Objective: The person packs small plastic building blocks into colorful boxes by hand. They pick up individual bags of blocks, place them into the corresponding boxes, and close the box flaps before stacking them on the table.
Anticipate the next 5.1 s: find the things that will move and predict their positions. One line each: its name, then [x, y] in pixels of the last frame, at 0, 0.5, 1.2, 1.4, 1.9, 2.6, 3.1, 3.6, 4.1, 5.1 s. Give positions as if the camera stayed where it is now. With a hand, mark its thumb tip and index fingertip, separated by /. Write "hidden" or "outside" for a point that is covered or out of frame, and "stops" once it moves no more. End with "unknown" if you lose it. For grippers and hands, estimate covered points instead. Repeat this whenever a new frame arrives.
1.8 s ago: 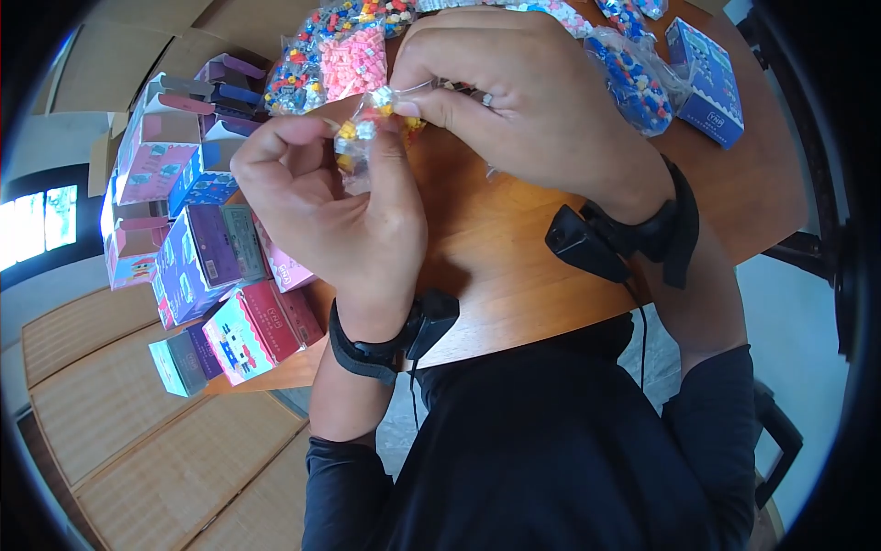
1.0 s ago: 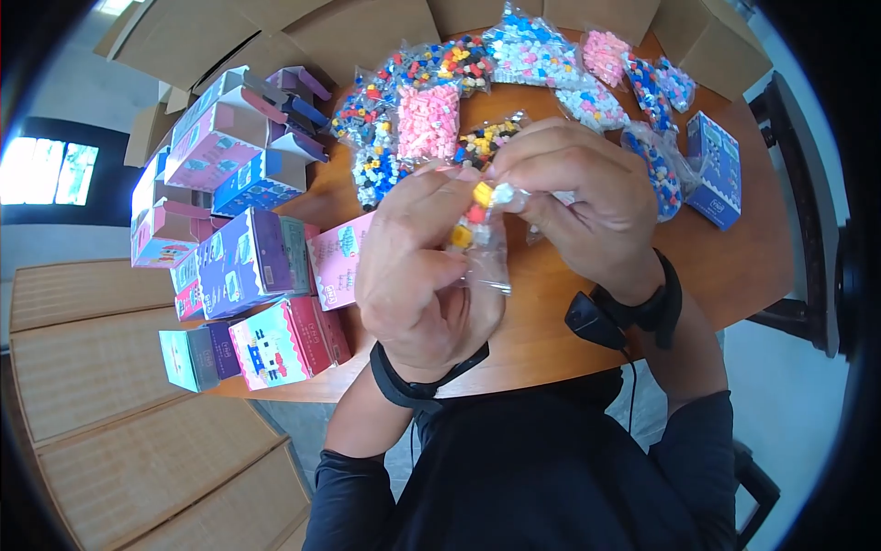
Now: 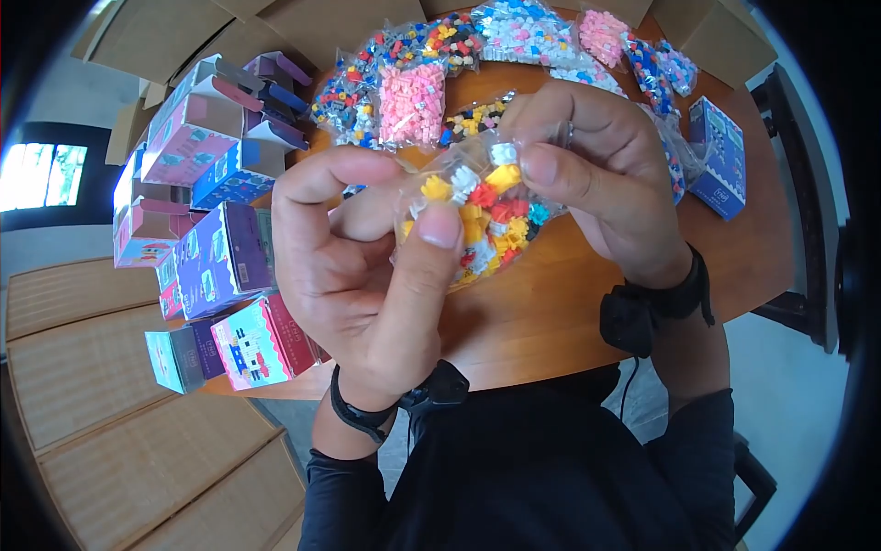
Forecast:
clear bag of red, yellow, white and teal blocks: [479, 214] [472, 223] [474, 220] [481, 221] [475, 199] [471, 183] [468, 183] [458, 187] [452, 196] [474, 204]
left hand: [436, 209]/[349, 150] [479, 278]/[367, 199] [515, 250]/[408, 176] [519, 255]/[402, 178] [497, 214]/[394, 174] [488, 196]/[381, 175] [483, 182]/[378, 146] [476, 193]/[397, 134] [463, 183]/[387, 158] [443, 176]/[377, 124]
right hand: [534, 163]/[522, 164] [540, 184]/[527, 173] [526, 187]/[520, 177] [520, 194]/[517, 178] [520, 190]/[514, 165] [505, 171]/[508, 148] [505, 165]/[508, 144] [496, 166]/[502, 161] [488, 171]/[487, 156] [518, 158]/[513, 158]

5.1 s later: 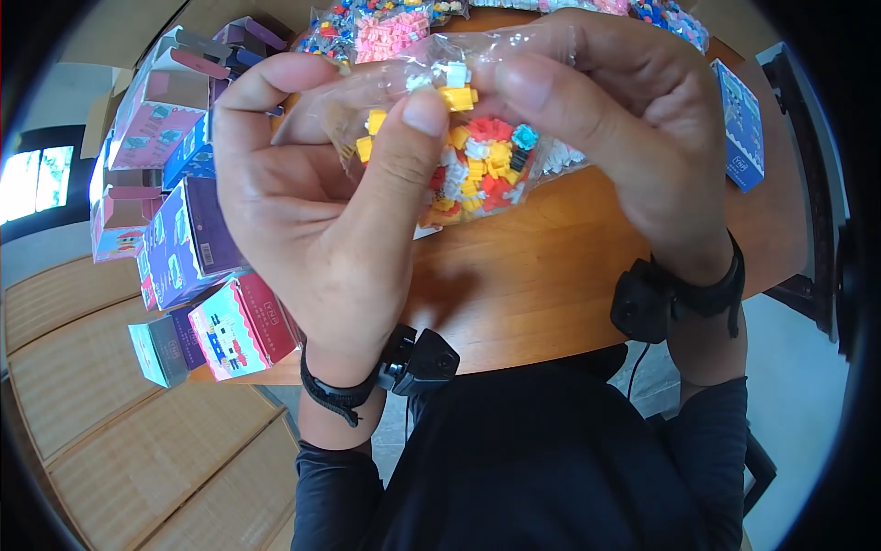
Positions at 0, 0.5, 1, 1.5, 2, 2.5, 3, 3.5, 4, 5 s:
clear bag of red, yellow, white and teal blocks: [461, 145] [473, 131] [499, 75] [447, 74] [520, 112] [534, 105] [528, 30] [504, 62] [508, 127] [501, 122]
left hand: [414, 107]/[325, 51] [359, 89]/[382, 69] [554, 140]/[491, 42] [498, 114]/[441, 30] [471, 97]/[478, 84] [553, 151]/[549, 100] [502, 111]/[448, 55] [447, 88]/[438, 49] [484, 126]/[476, 106] [476, 117]/[483, 95]
right hand: [521, 85]/[514, 85] [560, 37]/[518, 49] outside/[554, 17] [531, 60]/[499, 9] [517, 46]/[497, 40] [548, 7]/outside [539, 6]/outside [559, 27]/outside [520, 116]/[510, 85] [506, 103]/[495, 51]

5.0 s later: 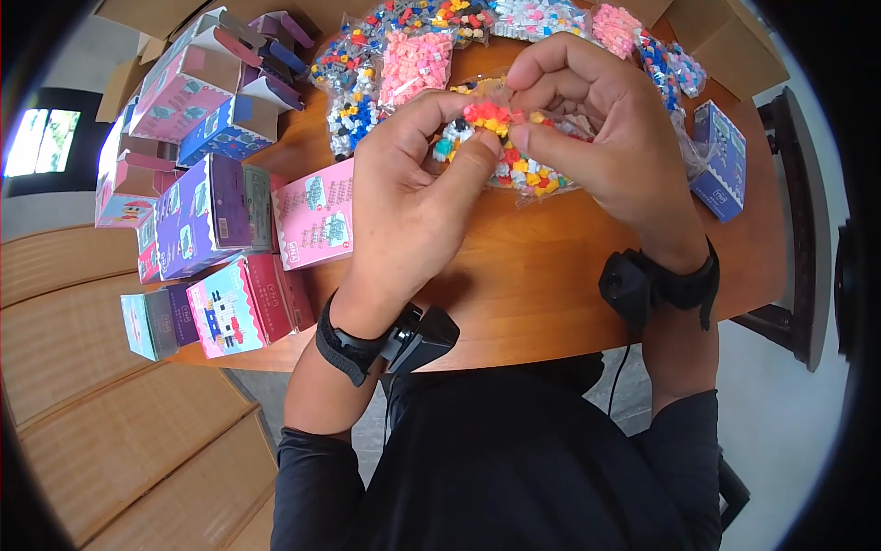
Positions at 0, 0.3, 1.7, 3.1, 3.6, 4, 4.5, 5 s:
clear bag of red, yellow, white and teal blocks: [509, 143] [509, 142] [526, 84] [544, 76] [540, 88] [537, 88] [537, 91] [525, 89]
left hand: [490, 137]/[498, 119] [491, 135]/[494, 108] [465, 107]/[454, 89] [491, 119]/[483, 105] [496, 135]/[488, 116] [495, 135]/[480, 114] [493, 140]/[478, 116] [491, 139]/[472, 111]
right hand: [516, 128]/[513, 84] [515, 125]/[516, 82] [508, 108]/[526, 27] [521, 119]/[530, 50] [548, 108]/[535, 46] [528, 110]/[529, 48] [527, 116]/[528, 53] [526, 114]/[492, 51]

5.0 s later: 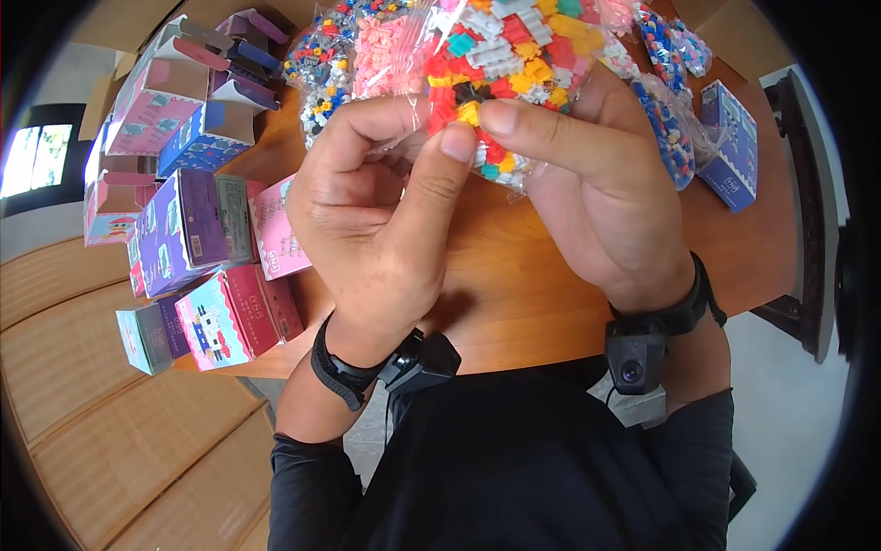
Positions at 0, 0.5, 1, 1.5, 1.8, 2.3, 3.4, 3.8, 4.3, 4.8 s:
clear bag of red, yellow, white and teal blocks: [502, 69] [514, 64] [524, 47] [539, 49] [530, 52] [519, 64] [531, 68] [540, 75] [526, 71] [548, 88]
left hand: [464, 133]/[439, 101] [467, 127]/[445, 95] [471, 121]/[442, 103] [483, 146]/[445, 103] [454, 164]/[438, 112] [443, 150]/[434, 116] [453, 175]/[432, 119] [478, 180]/[451, 116] [476, 159]/[433, 128] [481, 208]/[424, 112]
right hand: [504, 100]/[460, 26] [528, 89]/[480, 30] [518, 112]/[475, 26] [534, 129]/[483, 20] [517, 141]/[479, 29] [515, 126]/[493, 31] [534, 128]/[493, 13] [544, 140]/[493, 18] [509, 162]/[458, 28] [526, 192]/[516, 50]

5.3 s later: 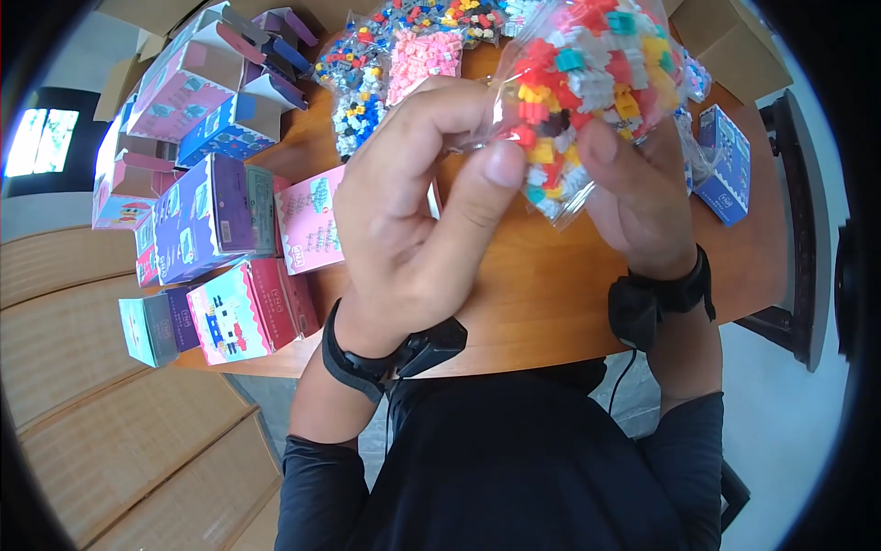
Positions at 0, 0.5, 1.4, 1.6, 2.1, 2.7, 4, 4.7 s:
clear bag of red, yellow, white and teal blocks: [581, 90] [520, 75] [506, 95] [483, 129] [501, 119] [515, 132] [475, 98] [491, 109]
left hand: [521, 167]/[508, 109] [396, 78]/[360, 59] [478, 136]/[450, 91] [452, 122]/[395, 64] [442, 98]/[354, 49] [406, 113]/[372, 57] [380, 86]/[334, 57] [530, 158]/[490, 58]
right hand: [600, 141]/[577, 46] [548, 114]/[529, 76] [618, 60]/[557, 22] [568, 121]/[545, 79] [556, 114]/[526, 75] [577, 136]/[555, 87] [479, 146]/[482, 75] [506, 159]/[509, 94]

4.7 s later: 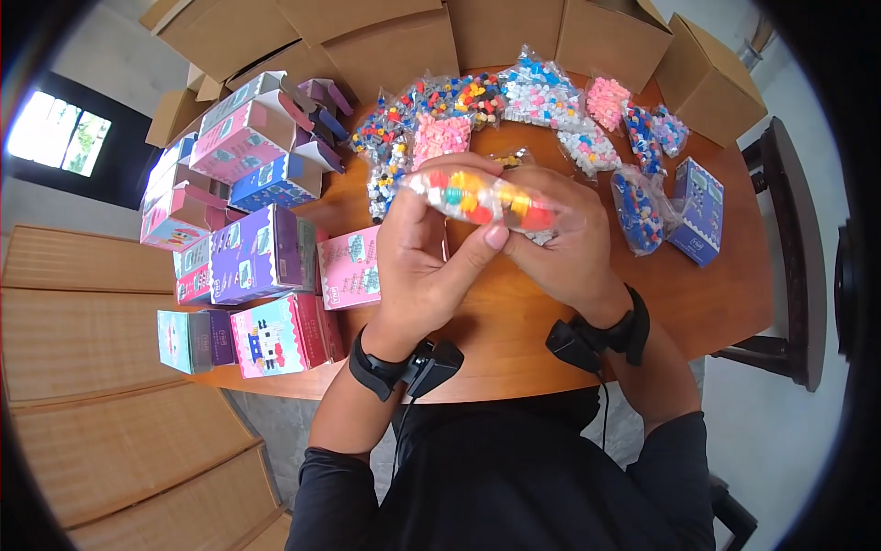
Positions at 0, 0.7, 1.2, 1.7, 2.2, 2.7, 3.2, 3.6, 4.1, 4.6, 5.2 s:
clear bag of red, yellow, white and teal blocks: [482, 198] [480, 203] [452, 195] [469, 205] [478, 163] [477, 224] [477, 216] [487, 218] [471, 198] [479, 202] [483, 214]
left hand: [505, 232]/[481, 167] [493, 222]/[458, 171] [457, 208]/[442, 175] [483, 212]/[436, 147] [458, 181]/[432, 152] [439, 191]/[423, 171] [421, 196]/[393, 175] [423, 173]/[438, 169] [429, 188]/[411, 154] [478, 221]/[441, 161] [476, 214]/[448, 166]
right hand: [494, 230]/[495, 187] [477, 258]/[469, 211] [478, 245]/[480, 208] [515, 190]/[506, 181] [532, 181]/[515, 160] [532, 205]/[499, 177] [578, 172]/[492, 180] [525, 190]/[484, 182] [521, 205]/[490, 168] [519, 217]/[503, 168] [512, 220]/[504, 183]

